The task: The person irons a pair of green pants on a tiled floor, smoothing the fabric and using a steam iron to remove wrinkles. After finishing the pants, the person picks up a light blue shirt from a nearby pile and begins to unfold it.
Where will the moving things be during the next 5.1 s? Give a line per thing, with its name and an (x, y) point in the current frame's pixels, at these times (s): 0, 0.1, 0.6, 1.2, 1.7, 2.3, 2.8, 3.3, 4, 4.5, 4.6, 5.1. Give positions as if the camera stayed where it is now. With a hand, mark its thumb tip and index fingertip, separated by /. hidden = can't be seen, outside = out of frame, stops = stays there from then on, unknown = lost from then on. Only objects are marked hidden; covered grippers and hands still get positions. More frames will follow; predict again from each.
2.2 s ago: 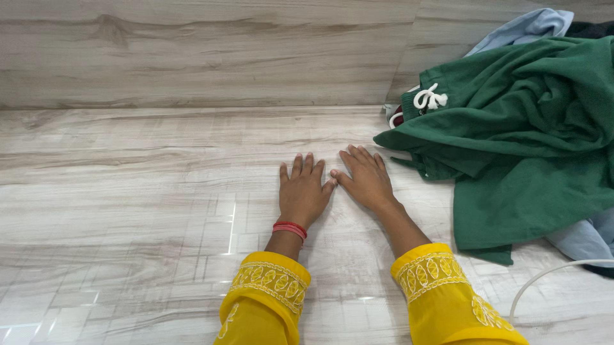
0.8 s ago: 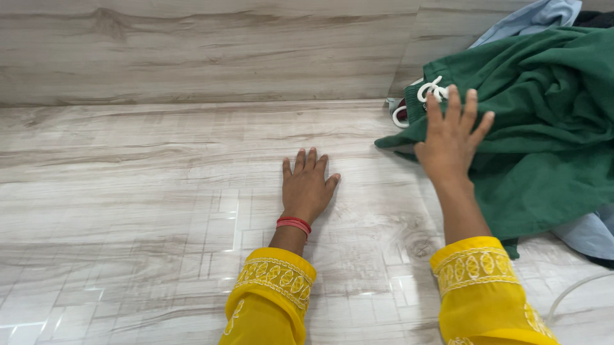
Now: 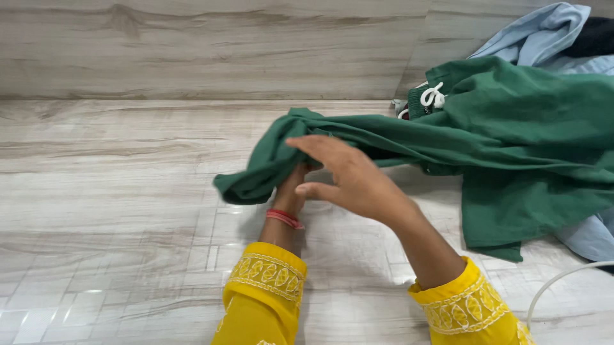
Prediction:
green drawstring pants: (494, 149) (481, 143) (416, 104) (483, 143) (464, 122) (247, 202) (299, 210) (236, 71) (268, 176) (239, 193) (242, 193) (250, 149)
left hand: (296, 138)/(306, 138) (261, 121)/(277, 122) (370, 126)/(363, 112) (377, 162)/(367, 140) (387, 167)/(376, 109) (39, 97)/(31, 65) (125, 139)/(149, 137) (58, 141)/(81, 109) (188, 169)/(174, 155) (248, 245)/(242, 221) (242, 246)/(239, 223) (228, 150)/(215, 141)
right hand: (301, 192)/(292, 142) (325, 177)/(323, 114) (473, 81)/(451, 69) (388, 139)/(410, 98) (559, 70)/(537, 60) (368, 256)/(342, 176) (451, 181)/(441, 163) (467, 103)/(466, 78) (460, 164)/(460, 158) (416, 213)/(428, 200) (420, 225)/(431, 213) (511, 106)/(512, 84)

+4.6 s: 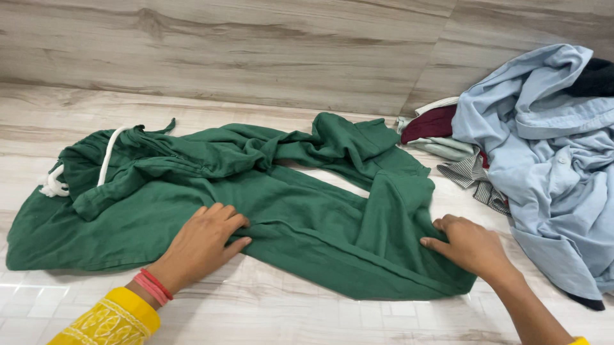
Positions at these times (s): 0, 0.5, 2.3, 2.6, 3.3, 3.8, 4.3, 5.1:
green drawstring pants: (259, 195) (273, 153) (300, 215) (267, 219) stops
gray and white steam iron: hidden hidden outside (495, 291) (469, 248) (445, 253) (424, 315) (486, 236)
left hand: (251, 245)/(250, 222) (245, 150)/(234, 140) (484, 274)/(478, 234) (422, 250)/(415, 209) (384, 222)/(388, 196) (354, 209)/(361, 186) (343, 200)/(352, 181) (345, 202)/(352, 177)
right hand: (427, 237)/(439, 225) (530, 126)/(532, 104) outside (482, 245)/(479, 210) (449, 220)/(440, 185) (427, 238)/(411, 199) (437, 328)/(388, 290) (466, 209)/(469, 181)

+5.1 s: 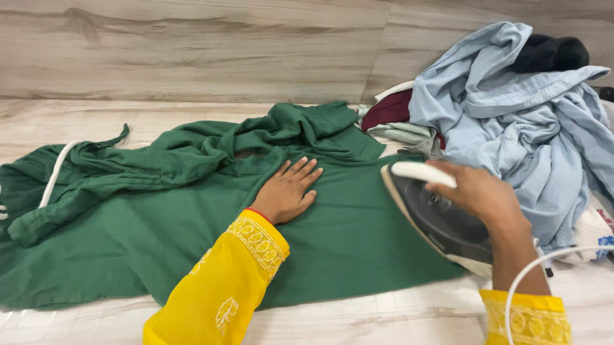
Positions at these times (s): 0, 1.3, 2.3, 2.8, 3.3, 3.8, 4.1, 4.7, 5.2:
green drawstring pants: (211, 206) (271, 232) (260, 249) (256, 245) (256, 245) (256, 245) (256, 245) (256, 245) (228, 223)
gray and white steam iron: (446, 216) (409, 221) (351, 213) (347, 306) (385, 208) (354, 239) (312, 256) (374, 195) (406, 203)
left hand: (314, 194)/(319, 169) (331, 343)/(349, 300) (269, 194)/(275, 175) (264, 199)/(267, 175) (261, 218)/(269, 198) (254, 221)/(262, 195) (238, 211)/(250, 191) (242, 213)/(249, 189) (307, 276)/(316, 236)
right hand: (427, 192)/(429, 165) (385, 195)/(389, 169) (327, 202)/(321, 174) (355, 318)/(317, 280) (370, 199)/(360, 173) (333, 231)/(324, 198) (300, 260)/(277, 224) (357, 170)/(367, 147) (402, 184)/(401, 167)

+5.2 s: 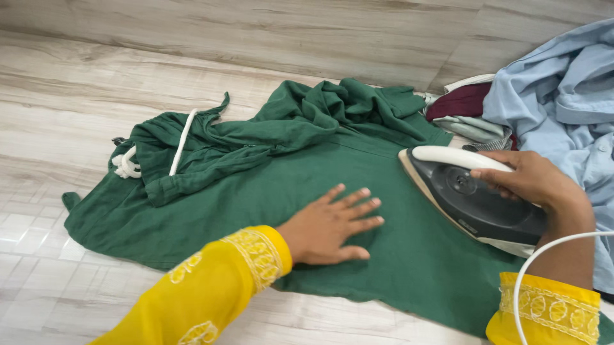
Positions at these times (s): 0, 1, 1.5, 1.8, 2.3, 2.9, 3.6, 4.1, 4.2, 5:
green drawstring pants: (302, 187) (369, 223) (332, 212) (331, 206) (331, 206) (331, 206) (331, 206) (331, 206) (347, 204) (333, 223)
gray and white steam iron: (475, 199) (454, 196) (426, 201) (416, 218) (321, 211) (309, 270) (432, 203) (453, 205) (448, 193) (477, 220)
left hand: (362, 254)/(375, 217) (340, 204)/(348, 175) (290, 103)/(294, 91) (292, 195)/(293, 168) (273, 165)/(289, 161) (267, 168)/(284, 169) (272, 189)/(275, 165) (291, 186)/(290, 159) (333, 184)/(333, 160) (334, 211)/(337, 177)
right hand: (475, 178)/(475, 161) (427, 170)/(432, 144) (412, 184)/(417, 157) (406, 210)/(401, 177) (322, 203)/(313, 169) (346, 292)/(312, 259) (436, 200)/(429, 171) (444, 189)/(447, 180) (434, 175)/(438, 162) (465, 200)/(469, 176)

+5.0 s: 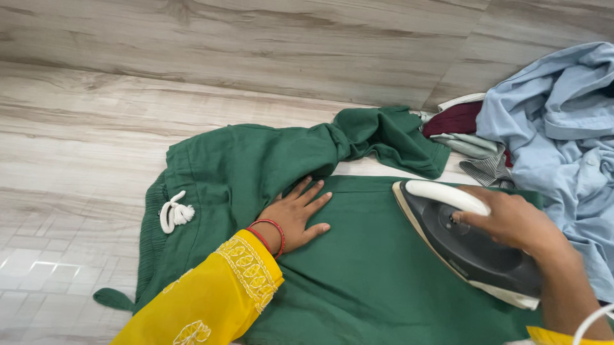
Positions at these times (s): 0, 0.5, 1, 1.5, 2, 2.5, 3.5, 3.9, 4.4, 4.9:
green drawstring pants: (326, 244) (263, 216) (245, 205) (234, 222) (234, 213) (261, 223) (284, 224) (273, 219) (252, 240) (258, 224)
gray and white steam iron: (470, 241) (540, 241) (601, 265) outside (605, 275) (605, 275) (605, 275) (605, 275) (605, 275) outside
left hand: (327, 229)/(329, 194) (191, 205)/(200, 171) (396, 267)/(406, 227) outside/(462, 331) (346, 217)/(343, 189) (427, 318)/(432, 284) (310, 163)/(299, 144) (293, 151)/(282, 125) (302, 215)/(303, 179) (421, 303)/(422, 263)
right hand: (457, 217)/(460, 192) (527, 207)/(531, 200) (519, 259)/(537, 233) (537, 279)/(544, 237) (376, 193)/(377, 168) (458, 239)/(475, 239) (424, 176)/(439, 155) (420, 189)/(429, 165) (462, 198)/(471, 198) (546, 269)/(565, 236)

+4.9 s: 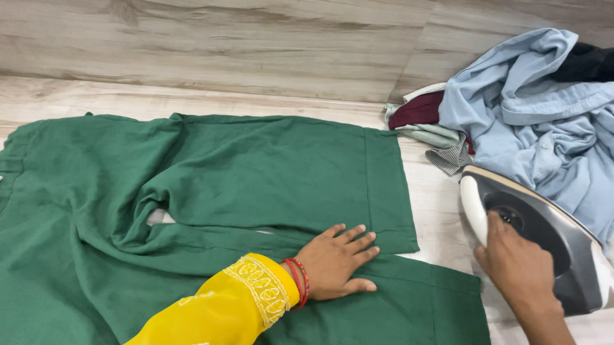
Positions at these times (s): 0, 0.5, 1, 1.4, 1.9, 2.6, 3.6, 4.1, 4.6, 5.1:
green drawstring pants: (201, 225) (195, 220) (195, 220) (195, 220) (195, 220) (195, 220) (195, 220) (188, 215) (211, 213) (225, 221)
gray and white steam iron: (532, 240) (396, 236) (396, 155) (412, 163) (379, 163) (347, 152) (330, 206) (431, 180) (446, 163) (392, 184)
left hand: (372, 289)/(374, 250) (318, 185)/(316, 161) (338, 202)/(329, 172) (337, 202)/(328, 171) (320, 186)/(314, 165) (281, 160)/(281, 143) (263, 158)/(268, 150) (289, 178)/(280, 151) (396, 222)/(388, 185) (379, 303)/(385, 261)
right hand: (482, 246)/(497, 214) (389, 225)/(373, 186) (398, 133)/(402, 108) (417, 141)/(422, 116) (375, 148)/(374, 126) (344, 137)/(345, 112) (366, 218)/(333, 193) (429, 160)/(431, 140) (427, 150)/(438, 119) (360, 175)/(356, 144)

